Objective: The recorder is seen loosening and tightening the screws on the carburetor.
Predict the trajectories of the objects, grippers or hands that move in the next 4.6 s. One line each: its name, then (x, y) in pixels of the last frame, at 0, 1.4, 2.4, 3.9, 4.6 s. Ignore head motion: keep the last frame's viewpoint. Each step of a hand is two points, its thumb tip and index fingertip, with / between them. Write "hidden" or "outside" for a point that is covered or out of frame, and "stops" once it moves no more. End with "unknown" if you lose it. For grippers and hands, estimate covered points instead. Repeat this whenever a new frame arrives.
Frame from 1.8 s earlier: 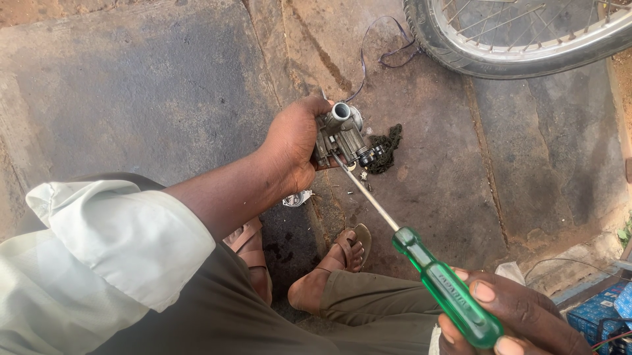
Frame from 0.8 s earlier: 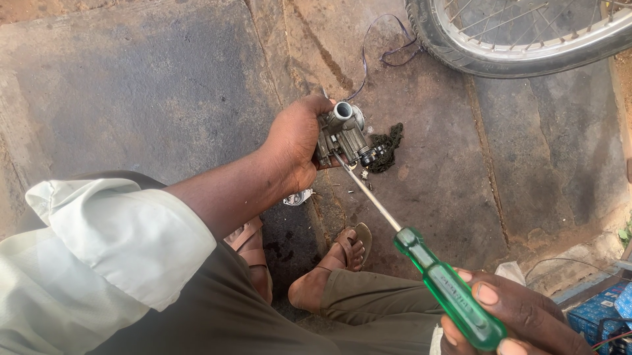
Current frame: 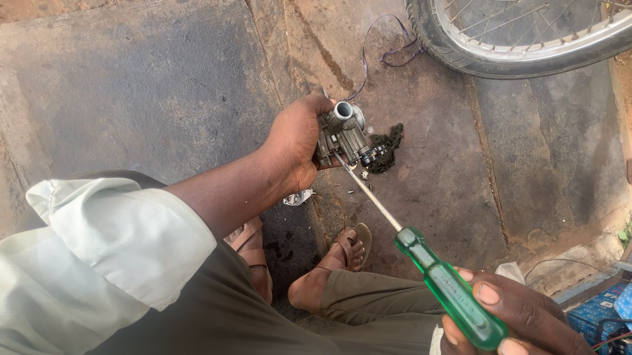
right hand: (466, 331)/(482, 281) (478, 335)/(483, 282) (504, 327)/(479, 283) (507, 323)/(481, 282) (504, 330)/(484, 284)

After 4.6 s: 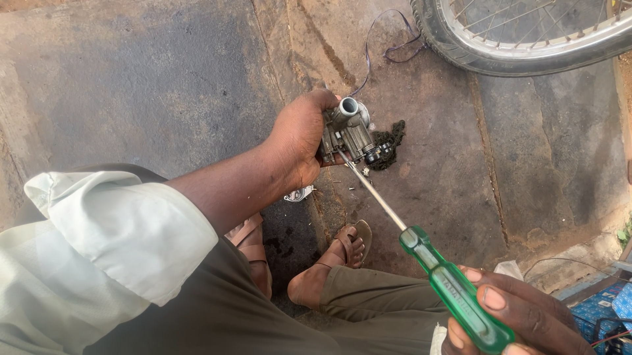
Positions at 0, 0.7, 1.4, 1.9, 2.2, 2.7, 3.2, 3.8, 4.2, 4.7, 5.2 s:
right hand: (506, 330)/(486, 284) (506, 335)/(485, 286) (506, 337)/(488, 287) (507, 337)/(490, 289) (514, 328)/(490, 283) (501, 339)/(488, 288) (497, 338)/(490, 288) (493, 334)/(491, 286) (494, 334)/(489, 287) (507, 337)/(492, 287) (494, 332)/(492, 284)

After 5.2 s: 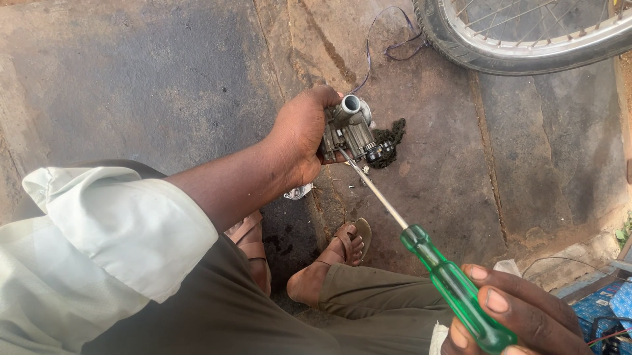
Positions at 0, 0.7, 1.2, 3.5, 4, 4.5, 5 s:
metal carburetor: (351, 131) (354, 133) (365, 130) (362, 134) (365, 136) (362, 137) (354, 138)
green-handled screwdriver: (428, 254) (439, 257) (449, 247) (466, 262) (466, 261) (467, 259) (444, 264)
left hand: (336, 97)/(346, 106) (337, 92)/(358, 104) (351, 79)/(371, 100) (323, 80)/(365, 111) (329, 85)/(369, 111) (328, 92)/(368, 116) (320, 100)/(363, 112)
right hand: (494, 332)/(492, 284) (526, 306)/(507, 273) (528, 282)/(491, 300) (581, 282)/(538, 304) unknown

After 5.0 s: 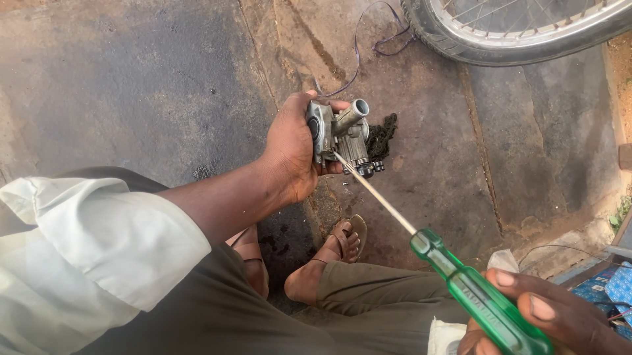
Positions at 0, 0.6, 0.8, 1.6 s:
right hand: (531, 286)/(490, 289) (543, 311)/(509, 276) (543, 322)/(518, 277) (544, 323)/(516, 282)

